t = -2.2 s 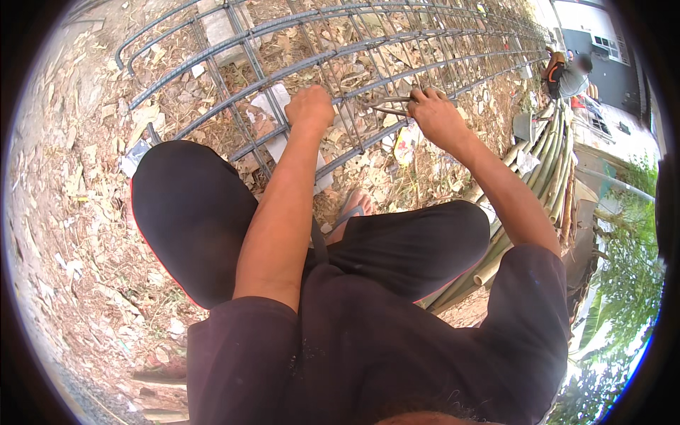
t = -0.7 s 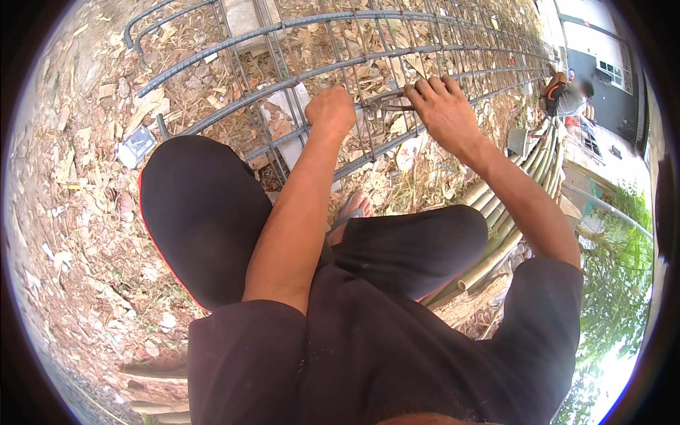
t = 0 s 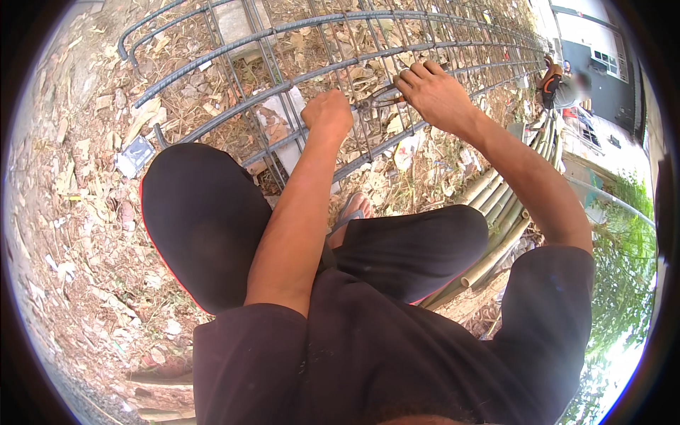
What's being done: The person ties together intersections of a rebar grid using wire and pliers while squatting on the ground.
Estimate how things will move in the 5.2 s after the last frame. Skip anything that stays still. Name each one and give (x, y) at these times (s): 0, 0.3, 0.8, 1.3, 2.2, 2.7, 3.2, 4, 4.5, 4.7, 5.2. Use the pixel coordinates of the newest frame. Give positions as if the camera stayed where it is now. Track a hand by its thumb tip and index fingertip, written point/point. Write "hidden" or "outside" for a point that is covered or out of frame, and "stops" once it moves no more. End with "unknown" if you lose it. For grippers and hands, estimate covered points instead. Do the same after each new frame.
pliers with black and orange handles: (393, 95) (407, 115) (405, 121) (408, 113) (403, 125) stops
left hand: (337, 113)/(334, 109) (335, 104)/(334, 100) (378, 96)/(353, 106) (393, 81)/(392, 93) (259, 141)/(230, 151) (257, 135)/(234, 152) (245, 141)/(230, 160) (255, 138)/(248, 144) (258, 144)/(249, 145) stops
right hand: (406, 100)/(406, 83) (405, 128)/(421, 127) (408, 128)/(403, 128) (413, 116)/(415, 104) (362, 178)/(353, 176) (303, 201)/(298, 197) (281, 178)/(281, 173) (268, 169)/(277, 156) (272, 123)/(268, 114) (269, 134)/(266, 124) (272, 149)/(265, 129)

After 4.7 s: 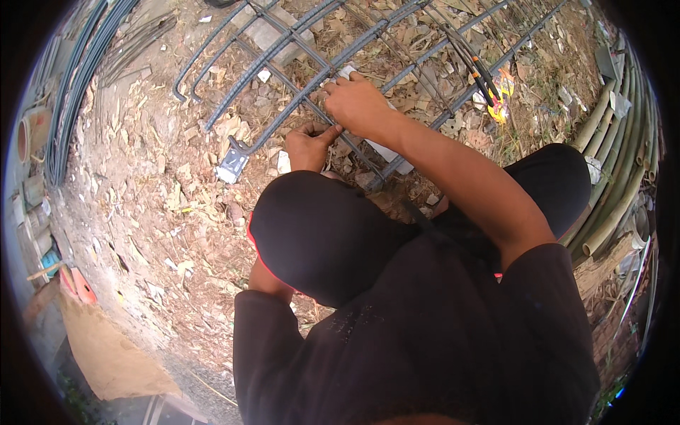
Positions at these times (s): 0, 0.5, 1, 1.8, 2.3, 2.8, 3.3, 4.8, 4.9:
left hand: (340, 128)/(334, 133) (338, 127)/(334, 131) (339, 127)/(333, 132) (334, 124)/(329, 128) (342, 124)/(336, 128) (347, 123)/(341, 123) (341, 125)/(335, 128) (358, 137)/(347, 125) (356, 133)/(346, 124)
right hand: (343, 115)/(338, 108) (350, 128)/(338, 112) (342, 124)/(333, 109) (351, 130)/(341, 122) (357, 130)/(352, 119) (373, 156)/(361, 129) (361, 142)/(358, 130) (347, 111)/(351, 107) (359, 110)/(363, 107)

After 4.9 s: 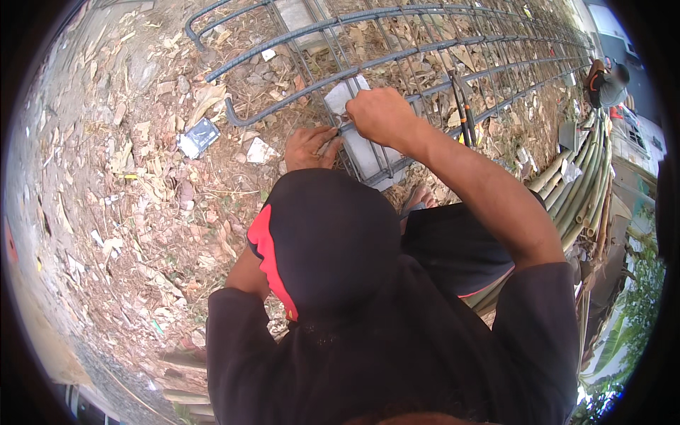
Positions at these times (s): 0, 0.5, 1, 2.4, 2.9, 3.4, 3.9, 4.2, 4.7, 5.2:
pliers with black and orange handles: (464, 110) (463, 114) (464, 95) (376, 96) (391, 76) (380, 73) (387, 68) (390, 67) (431, 132) (378, 119)
thin piece of tie wire: (342, 119) (354, 128) (365, 136) (322, 144) (324, 143) (323, 144) (318, 138) (318, 134) (339, 138) (330, 95)
left hand: (341, 142)/(335, 130) (327, 111)/(315, 111) (365, 107)/(343, 107) (357, 120)/(329, 126) (359, 117)/(335, 128) (359, 117)/(334, 132) (355, 115)/(332, 131) (359, 113)/(336, 130) (374, 150)/(376, 138) (351, 95)/(338, 101)
right hand: (355, 120)/(358, 119) (452, 89)/(465, 87) (461, 99)/(467, 100) (387, 102)/(381, 95) (405, 81)/(393, 76) (389, 80)/(384, 71) (379, 80)/(383, 75) (381, 82)/(385, 77) (442, 145)/(437, 135) (403, 126)/(400, 120)

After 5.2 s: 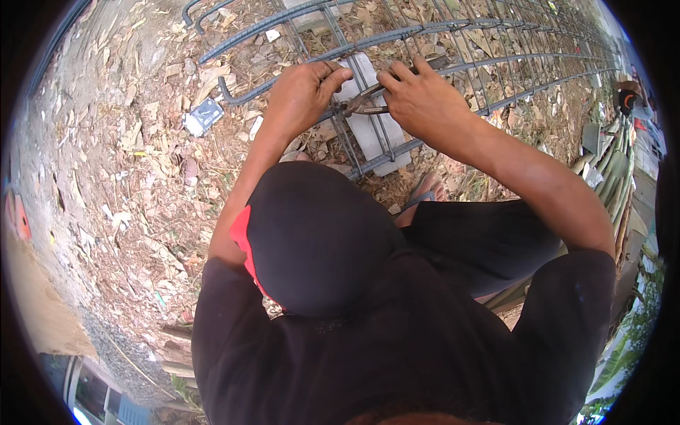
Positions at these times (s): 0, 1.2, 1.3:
pliers with black and orange handles: (380, 98) (413, 126) (410, 129)
left hand: (348, 72)/(337, 78) (413, 122)/(408, 86) (412, 123)/(408, 87)
right hand: (406, 106)/(404, 99) (412, 145)/(430, 137) (406, 154)/(428, 148)

